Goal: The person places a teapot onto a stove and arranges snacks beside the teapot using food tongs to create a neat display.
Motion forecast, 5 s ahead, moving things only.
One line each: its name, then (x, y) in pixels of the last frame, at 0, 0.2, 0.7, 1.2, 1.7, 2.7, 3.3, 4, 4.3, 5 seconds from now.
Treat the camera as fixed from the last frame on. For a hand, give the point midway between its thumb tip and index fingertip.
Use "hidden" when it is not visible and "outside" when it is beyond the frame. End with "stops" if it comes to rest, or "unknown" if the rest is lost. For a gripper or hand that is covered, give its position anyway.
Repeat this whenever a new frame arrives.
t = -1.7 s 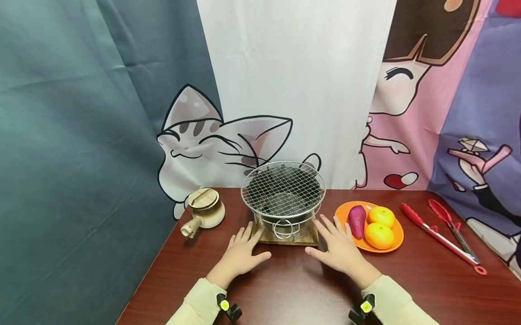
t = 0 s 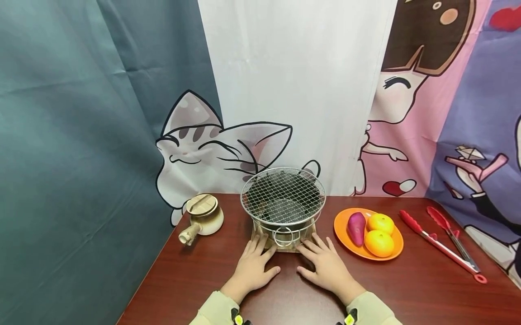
left hand: (277, 258) (277, 258) (276, 255) (238, 222) (197, 208) (190, 220) (195, 226) (194, 230) stops

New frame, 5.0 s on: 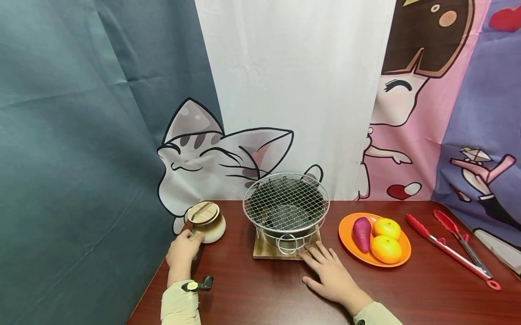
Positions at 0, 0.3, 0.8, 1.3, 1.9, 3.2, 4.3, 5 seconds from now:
ceramic side-handle teapot: (207, 222) (207, 222) (207, 223) (208, 220) (213, 208) (222, 185) (239, 168) (254, 163)
left hand: (197, 238) (197, 239) (197, 239) (198, 234) (203, 221) (209, 196) (225, 179) (239, 172)

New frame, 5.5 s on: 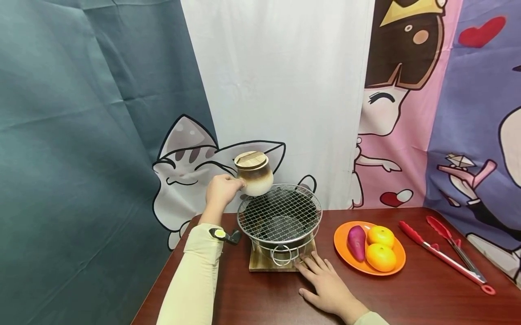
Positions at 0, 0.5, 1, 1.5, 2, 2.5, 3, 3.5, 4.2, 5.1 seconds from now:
ceramic side-handle teapot: (254, 173) (260, 175) (263, 178) (263, 181) stops
left hand: (241, 184) (247, 185) (249, 189) (250, 191) (251, 192) (249, 193) (249, 193) (247, 189) (232, 182) (228, 216)

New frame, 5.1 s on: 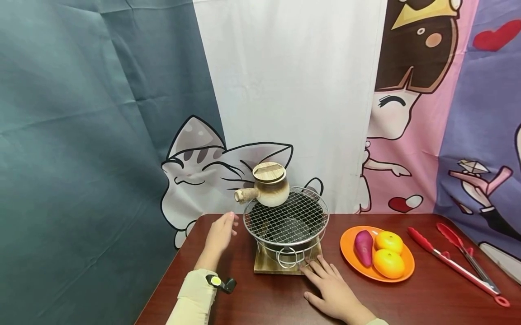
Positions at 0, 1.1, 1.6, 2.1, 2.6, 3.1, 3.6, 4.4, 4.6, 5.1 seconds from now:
left hand: (234, 216) (265, 257) (279, 267) (286, 273) (287, 274) stops
right hand: (302, 282) (303, 282) (303, 282) (302, 282) (304, 283) (314, 285) (339, 287) (402, 281) (416, 277) (445, 264)

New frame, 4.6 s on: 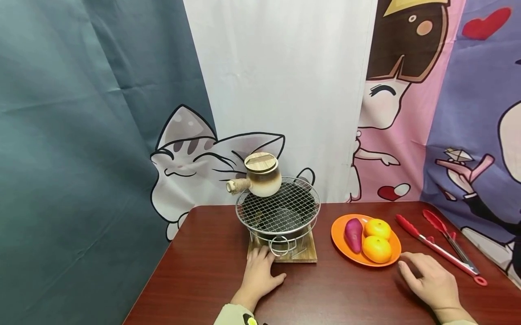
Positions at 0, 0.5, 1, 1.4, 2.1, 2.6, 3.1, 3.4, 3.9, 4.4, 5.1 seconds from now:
red food tongs: (442, 246) (442, 246) (442, 246) (442, 244) (441, 244) (443, 245) (444, 246) (446, 246) (440, 237) (436, 234) (434, 242)
right hand: (402, 262) (430, 250) (446, 242) (453, 247) (450, 253) (450, 250) (450, 251) (449, 248) (445, 238) (440, 233) (440, 240)

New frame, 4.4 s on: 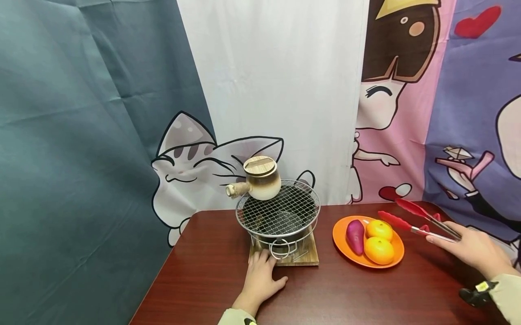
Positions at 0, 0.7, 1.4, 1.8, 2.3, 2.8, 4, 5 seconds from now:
red food tongs: (431, 229) (430, 237) (423, 242) (422, 241) (421, 234) (420, 227) (392, 198) (368, 190)
orange mandarin: (379, 230) (379, 230) (379, 230) (379, 229) (377, 224) (376, 218) (349, 194) (328, 187)
right hand: (443, 232) (443, 240) (434, 244) (435, 243) (434, 237) (431, 230) (400, 201) (377, 192)

